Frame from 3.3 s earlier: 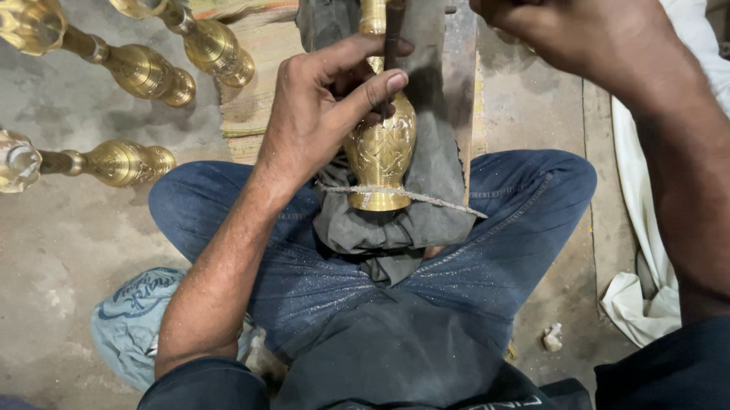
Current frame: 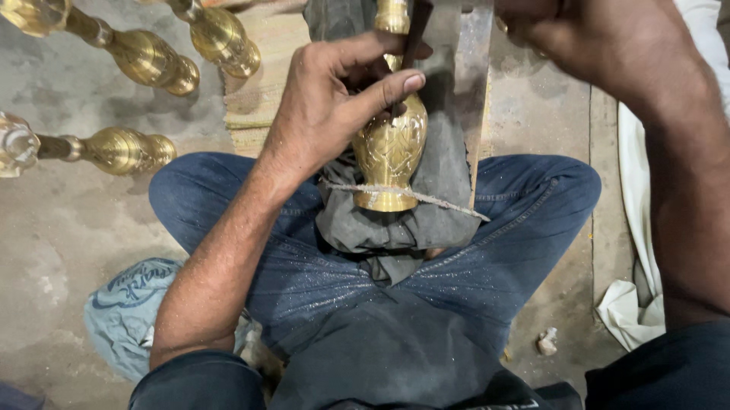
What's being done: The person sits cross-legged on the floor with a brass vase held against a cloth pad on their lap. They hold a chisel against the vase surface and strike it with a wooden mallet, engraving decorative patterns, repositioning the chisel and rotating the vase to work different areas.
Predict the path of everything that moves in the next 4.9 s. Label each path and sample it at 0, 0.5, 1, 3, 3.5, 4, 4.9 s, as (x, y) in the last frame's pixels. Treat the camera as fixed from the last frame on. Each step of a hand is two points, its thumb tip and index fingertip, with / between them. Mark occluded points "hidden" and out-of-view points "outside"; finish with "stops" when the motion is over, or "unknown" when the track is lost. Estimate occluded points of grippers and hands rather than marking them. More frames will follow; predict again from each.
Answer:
metal engraving chisel: (412, 48) (413, 54) (413, 50) (410, 54) (414, 54) (412, 54) (383, 62)
left hand: (416, 83)/(420, 53) (418, 89)/(423, 53) (418, 81)/(421, 52) (419, 78)/(426, 47) (417, 87)/(425, 56) (419, 83)/(428, 46) (385, 76)/(392, 46)

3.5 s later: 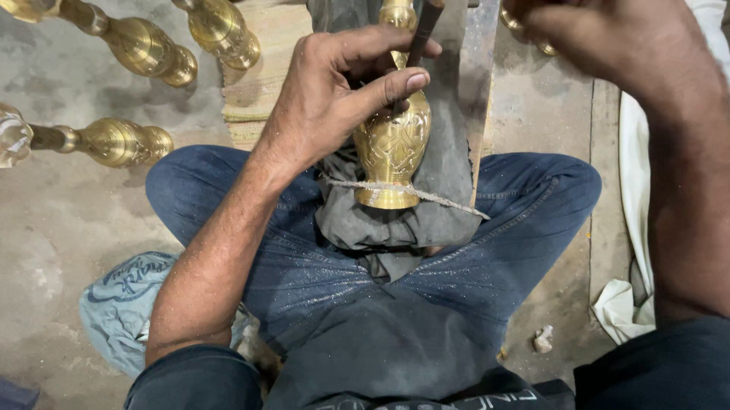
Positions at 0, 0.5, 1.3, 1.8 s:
metal engraving chisel: (417, 48) (415, 48) (386, 56) (279, 96)
wooden mallet: hidden hidden (551, 6) (387, 52)
left hand: (420, 82)/(428, 50) (422, 78)/(432, 41) (387, 70)/(395, 39) (299, 105)/(293, 81)
right hand: (522, 25)/(522, 9) (528, 18)/(532, 3) (506, 37)/(545, 26) (385, 135)/(415, 40)

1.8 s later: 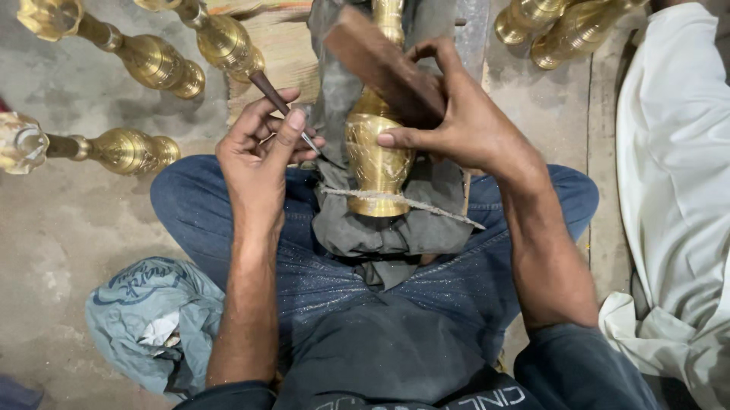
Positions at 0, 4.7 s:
metal engraving chisel: (281, 107) (378, 49)
left hand: (299, 116)/(294, 93) (391, 76)/(380, 48)

